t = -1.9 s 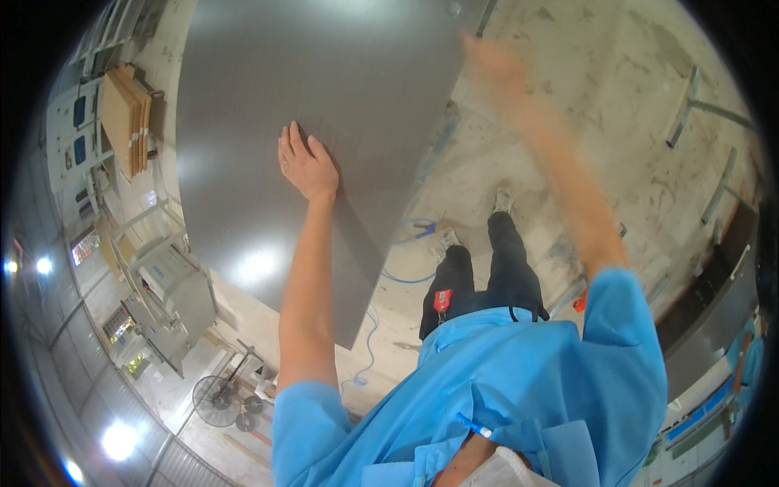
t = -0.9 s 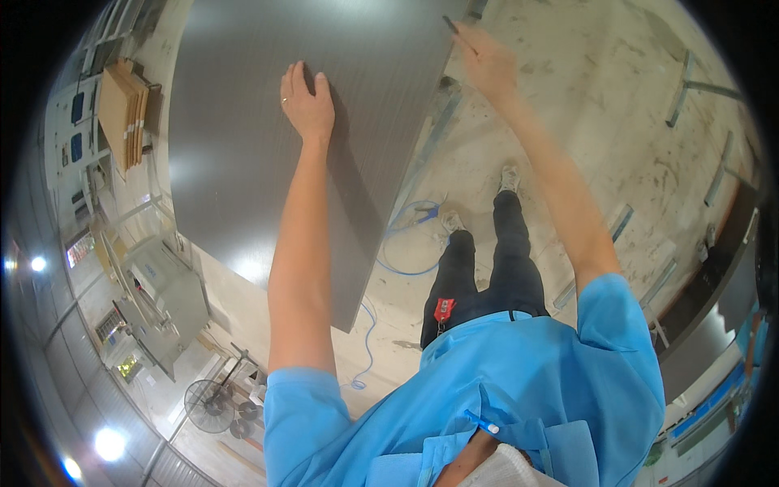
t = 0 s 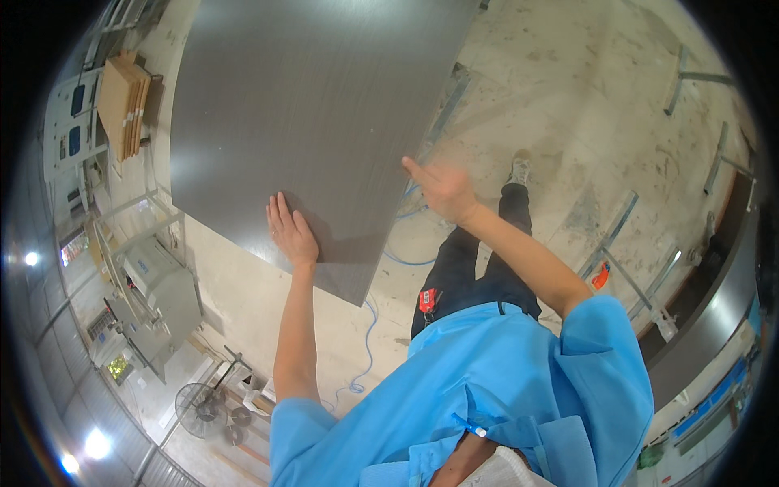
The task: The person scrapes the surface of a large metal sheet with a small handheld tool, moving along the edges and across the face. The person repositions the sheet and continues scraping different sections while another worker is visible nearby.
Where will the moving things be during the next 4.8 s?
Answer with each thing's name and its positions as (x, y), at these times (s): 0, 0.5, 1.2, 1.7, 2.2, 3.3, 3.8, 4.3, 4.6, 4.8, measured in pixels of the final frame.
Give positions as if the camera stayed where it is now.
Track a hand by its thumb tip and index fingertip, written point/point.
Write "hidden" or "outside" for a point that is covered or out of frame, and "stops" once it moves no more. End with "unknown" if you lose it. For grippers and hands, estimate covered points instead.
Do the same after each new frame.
small flat metal scraper blade: (407, 163) (402, 179) (422, 133) (383, 220) (375, 246) (381, 232) (369, 275) (389, 251) (376, 276) (387, 269)
left hand: (296, 211)/(280, 193) (299, 207)/(283, 189) (298, 202)/(281, 183) (297, 199)/(280, 181) (298, 197)/(281, 179) (305, 199)/(286, 174) (301, 204)/(284, 179) (299, 201)/(282, 178) stops
right hand: (425, 172)/(408, 154) (422, 185)/(405, 170) (431, 150)/(416, 136) (400, 219)/(386, 210) (392, 242)/(377, 233) (399, 240)/(383, 233) (384, 278)/(371, 274) (384, 268)/(378, 258) (378, 283)/(373, 275) (392, 278)/(392, 271)

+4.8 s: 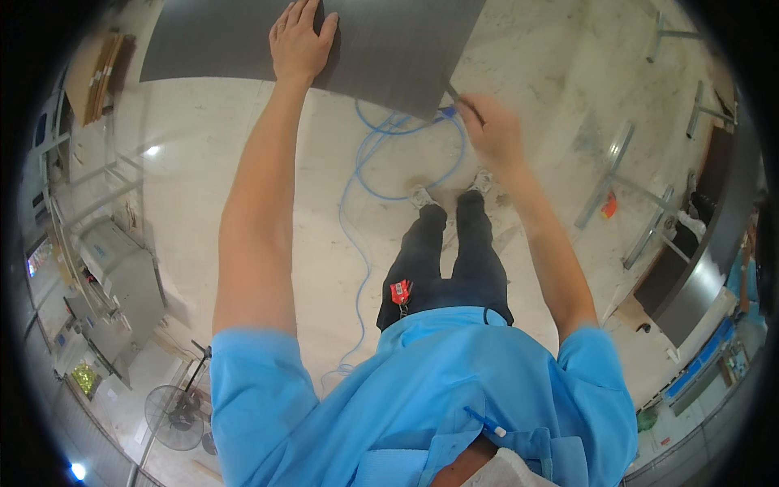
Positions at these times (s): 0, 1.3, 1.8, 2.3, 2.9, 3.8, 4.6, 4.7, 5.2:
small flat metal scraper blade: (453, 93) (427, 144) (475, 183) (468, 140) (446, 153) (429, 124) (438, 132) (438, 133) (431, 122)
left hand: (333, 16)/outside (395, 142)/(396, 139) (431, 121)/(451, 105) (425, 125)/(437, 116) (422, 152)/(424, 157) (415, 126)/(420, 131) (419, 125)/(423, 127) (423, 131)/(428, 133) (416, 124)/(421, 126)
right hand: (460, 106)/(458, 97) (433, 153)/(433, 149) (473, 194)/(474, 191) (463, 150)/(460, 147) (436, 152)/(439, 152) (438, 115)/(439, 123) (446, 115)/(448, 125) (445, 119)/(447, 128) (439, 111)/(439, 117)

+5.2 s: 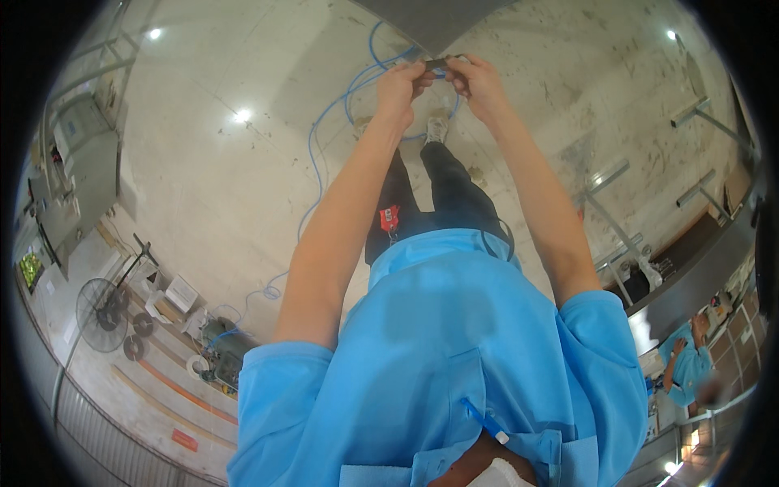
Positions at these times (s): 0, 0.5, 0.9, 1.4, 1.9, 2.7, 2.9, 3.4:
small flat metal scraper blade: (437, 65) (449, 62) (443, 63) (463, 6) (544, 102) (442, 88) (430, 68) (427, 65)
left hand: (422, 61)/(426, 65) (432, 49)/(437, 57) (430, 56)/(431, 65) (434, 13)/(443, 9) (414, 64)/(430, 65) outside (418, 33)/(451, 34) (443, 43)/(444, 44)
right hand: (450, 58)/(447, 63) (461, 51)/(460, 60) (456, 58)/(453, 64) (498, 17)/(484, 14) (553, 101)/(550, 89) (432, 100)/(436, 98) (423, 73)/(432, 74) (423, 71)/(430, 74)

